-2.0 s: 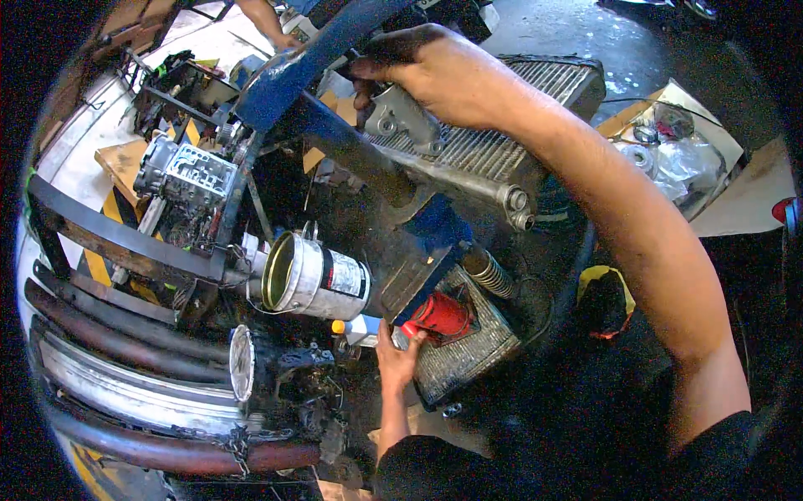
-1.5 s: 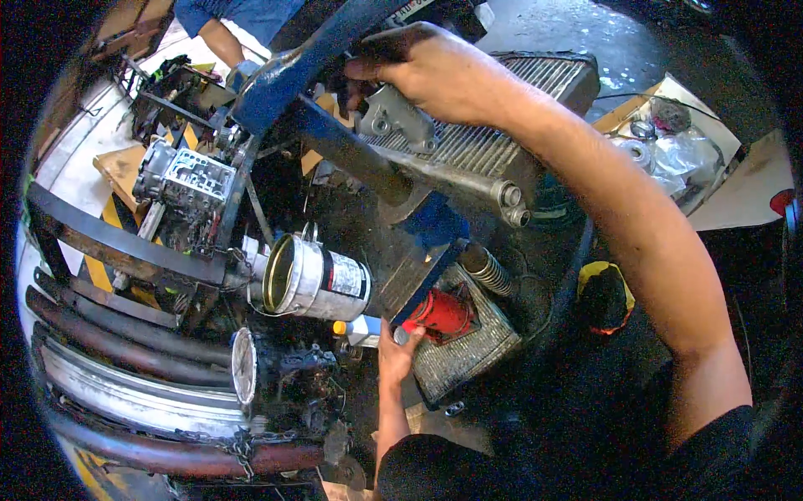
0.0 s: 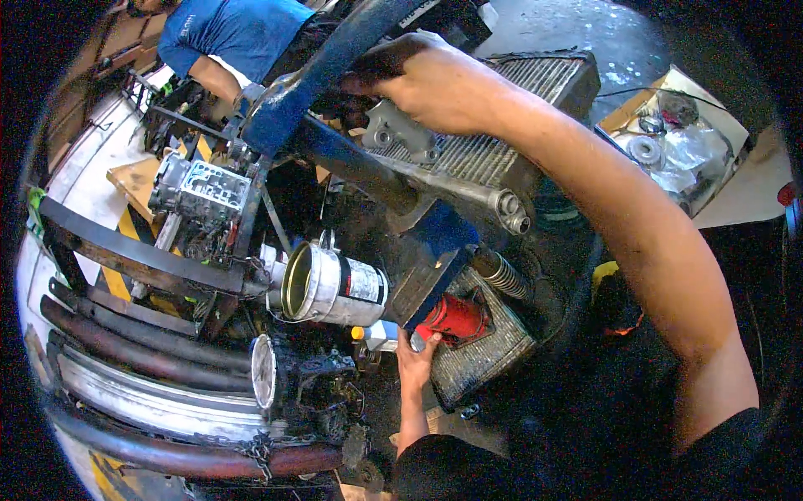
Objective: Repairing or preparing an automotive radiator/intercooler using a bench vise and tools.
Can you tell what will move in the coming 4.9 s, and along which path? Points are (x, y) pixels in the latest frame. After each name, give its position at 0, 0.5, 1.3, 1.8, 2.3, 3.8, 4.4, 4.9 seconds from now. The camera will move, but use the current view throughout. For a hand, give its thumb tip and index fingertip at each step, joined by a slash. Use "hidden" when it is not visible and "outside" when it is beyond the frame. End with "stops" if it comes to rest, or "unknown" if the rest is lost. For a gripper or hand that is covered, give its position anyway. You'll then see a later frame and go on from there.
left hand: (440, 334)/(412, 316) (442, 335)/(406, 323) (446, 336)/(405, 322) (394, 194)/(343, 162) (395, 115)/(366, 122) (388, 121)/(364, 127) (395, 116)/(368, 126) (402, 112)/(371, 125)
right hand: (386, 93)/(358, 85) (377, 78)/(350, 71) (397, 69)/(344, 69) (392, 65)/(341, 67) (349, 73)/(333, 70) (384, 114)/(366, 110) (355, 88)/(352, 111) (369, 80)/(361, 96)

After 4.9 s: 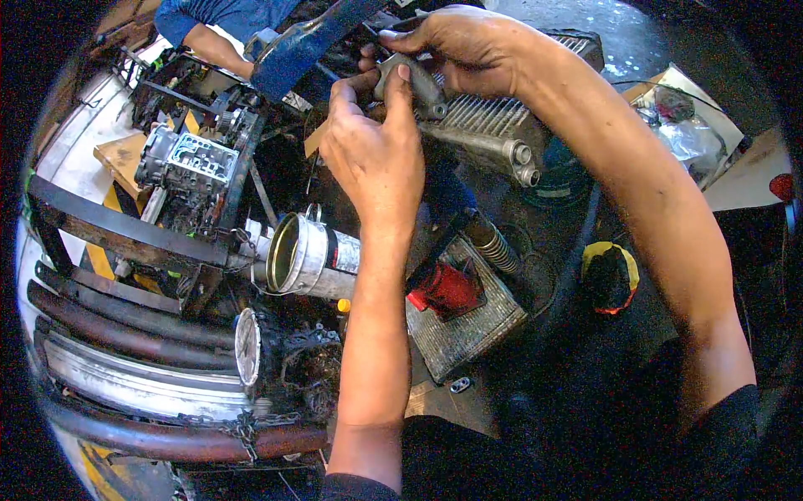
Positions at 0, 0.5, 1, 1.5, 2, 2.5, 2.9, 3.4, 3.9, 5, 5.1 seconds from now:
grey cast metal bracket: (415, 85) (412, 92) (417, 103) (416, 87) (413, 94) (420, 93) (416, 95) (422, 95) (428, 91) (413, 98) (416, 98)
thin steel pin with round head: (369, 34) (368, 37) (372, 39) (376, 41) (381, 43) (378, 43) (377, 43) (386, 39) (394, 37) (372, 44) (374, 43)
left hand: (411, 67)/(376, 82) (400, 75)/(376, 86) (409, 86)/(374, 86) (337, 269)/(337, 261) (410, 293)/(404, 283) (408, 294)/(404, 288) (408, 297)/(403, 292) (408, 296)/(400, 288) (327, 229)/(332, 207) (358, 44)/(394, 42) (360, 44)/(391, 44)
right hand: (378, 40)/(368, 54) (393, 48)/(390, 64) (384, 80)/(372, 76) (379, 68)/(403, 95) (370, 90)/(395, 103) (411, 84)/(382, 91) (390, 84)/(384, 95) (391, 84)/(386, 91) (383, 83)/(393, 94) (385, 86)/(396, 93) (390, 87)/(395, 99)

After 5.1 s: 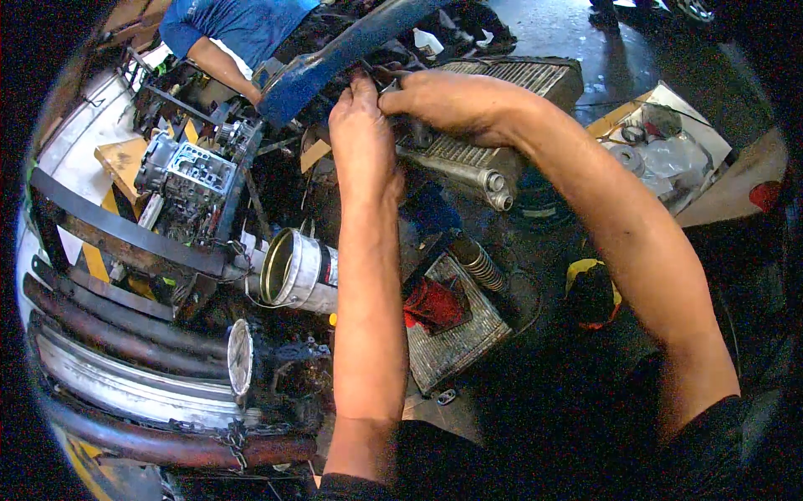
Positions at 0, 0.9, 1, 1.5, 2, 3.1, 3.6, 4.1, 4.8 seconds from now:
grey cast metal bracket: (408, 123) (403, 129) (405, 128) (403, 115) (409, 119) (421, 104) (408, 110) (409, 101) (411, 90)
thin steel pin with round head: (370, 70) (361, 67) (362, 66) (375, 67) (372, 67) (355, 88) (356, 80) hidden hidden
left hand: (357, 71)/(386, 71) (353, 70)/(365, 70) (354, 71)/(366, 71) (362, 71)/(371, 70) (371, 78)/(362, 65) (340, 98)/(356, 83) (360, 86)/(364, 73) (350, 121)/(367, 116) (400, 289)/(406, 278)
right hand: (383, 113)/(388, 123) (358, 107)/(369, 127) (361, 109)/(372, 130) (391, 92)/(371, 85) (374, 92)/(366, 95) (389, 102)/(418, 94) (386, 100)/(402, 82) (394, 62)/(407, 75) (410, 58)/(398, 66)

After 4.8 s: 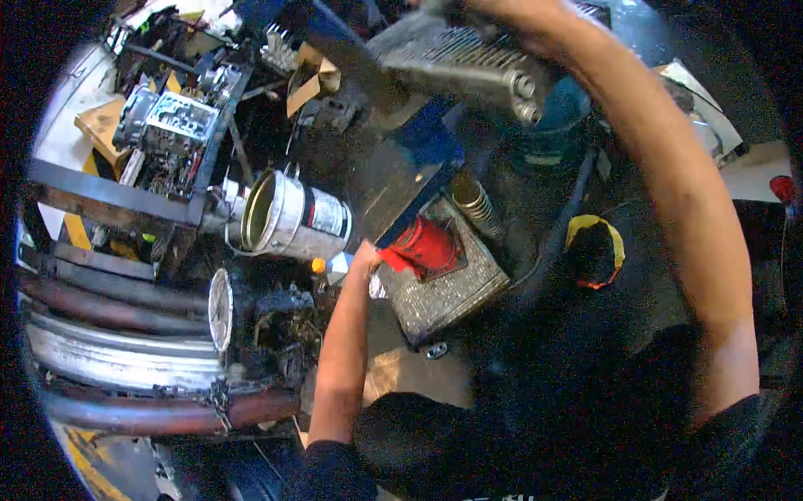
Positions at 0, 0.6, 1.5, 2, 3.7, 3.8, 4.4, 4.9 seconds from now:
grey cast metal bracket: (439, 8) (450, 5) (449, 6) (445, 5) (471, 7) outside (439, 23) (431, 16)
left hand: (402, 229)/(409, 219) (395, 215)/(401, 212) (387, 232)/(388, 237) (386, 231)/(389, 237) (397, 234)/(398, 223) (377, 242)/(377, 229) (443, 7)/(396, 1) (439, 2)/outside

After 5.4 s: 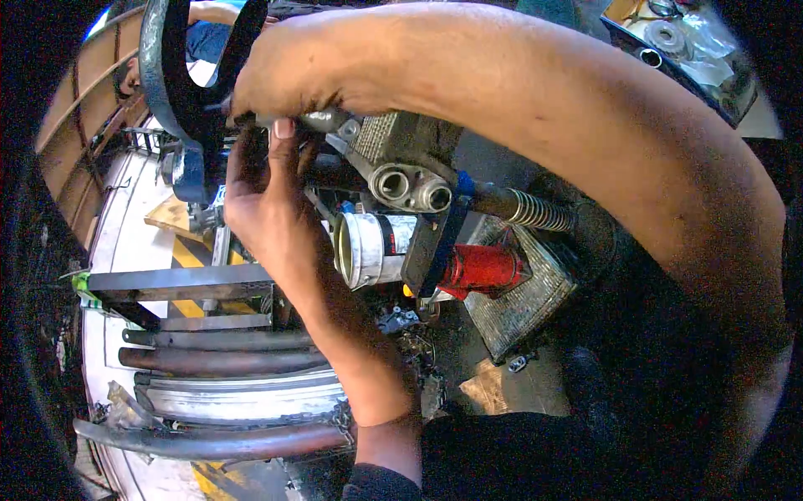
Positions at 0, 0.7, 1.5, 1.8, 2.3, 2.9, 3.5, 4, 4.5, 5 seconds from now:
grey cast metal bracket: (320, 121) (301, 133) (296, 126) (295, 126) (291, 127) (262, 138) (270, 138) (289, 129) stops
thin steel pin with round head: (218, 108) (217, 110) (239, 110) (231, 111) (216, 118) (212, 128) (210, 134) (221, 124) stops
left hand: (283, 116)/(273, 112) (237, 130)/(229, 134) (229, 110)/(243, 105) (227, 117)/(251, 115) (216, 124)/(245, 112) (193, 142)/(225, 114) (214, 133)/(232, 118) (220, 126)/(243, 111) stops
right hand: (239, 114)/(256, 96) (245, 120)/(252, 110) (292, 149)/(314, 114) (298, 146)/(326, 102) (295, 142)/(305, 94) (335, 135)/(342, 98) (299, 144)/(301, 100) (304, 139)/(335, 112) (300, 137)/(302, 94) (305, 136)/(305, 98)

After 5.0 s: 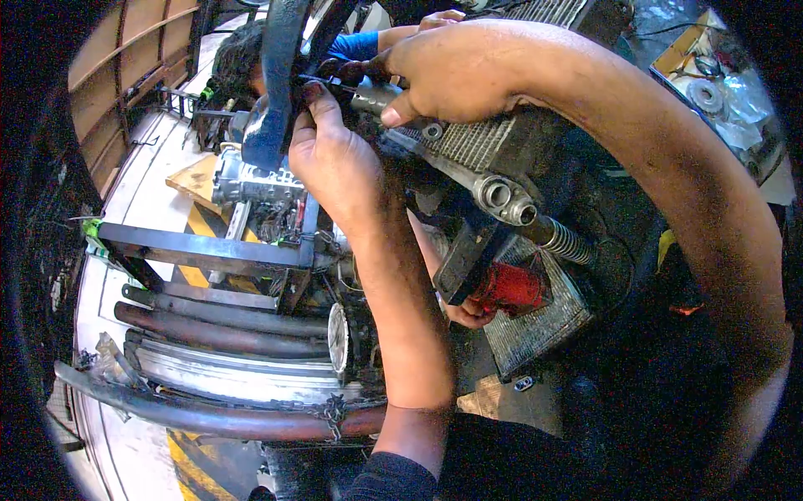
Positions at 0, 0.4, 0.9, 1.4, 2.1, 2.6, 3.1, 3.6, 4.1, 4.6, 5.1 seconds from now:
grey cast metal bracket: (389, 105) (386, 108) (392, 111) (392, 105) (395, 105) (396, 104) (392, 103) (392, 102) (402, 89) (404, 82) (404, 82)
thin steel pin with round head: (321, 81) (320, 83) (337, 85) (328, 79) (330, 77) (330, 75) (331, 75) (330, 73) (339, 64) (343, 63) (353, 57)
left hand: (314, 82)/(341, 74) (310, 85)/(342, 78) (319, 87)/(345, 85) (315, 82)/(352, 75) (319, 81)/(351, 77) (316, 77)/(354, 69) (318, 75)/(348, 66) (317, 71)/(355, 64) (321, 82)/(345, 61) (336, 80)/(357, 62) (340, 66)/(363, 55)
right hand: (401, 118)/(403, 81) (391, 124)/(394, 87) (401, 122)/(430, 87) (404, 118)/(425, 83) (401, 118)/(420, 79) (401, 116)/(412, 79) (401, 117)/(409, 77) (409, 132)/(434, 89) (421, 113)/(433, 77) (414, 105)/(435, 73) (419, 111)/(439, 79)

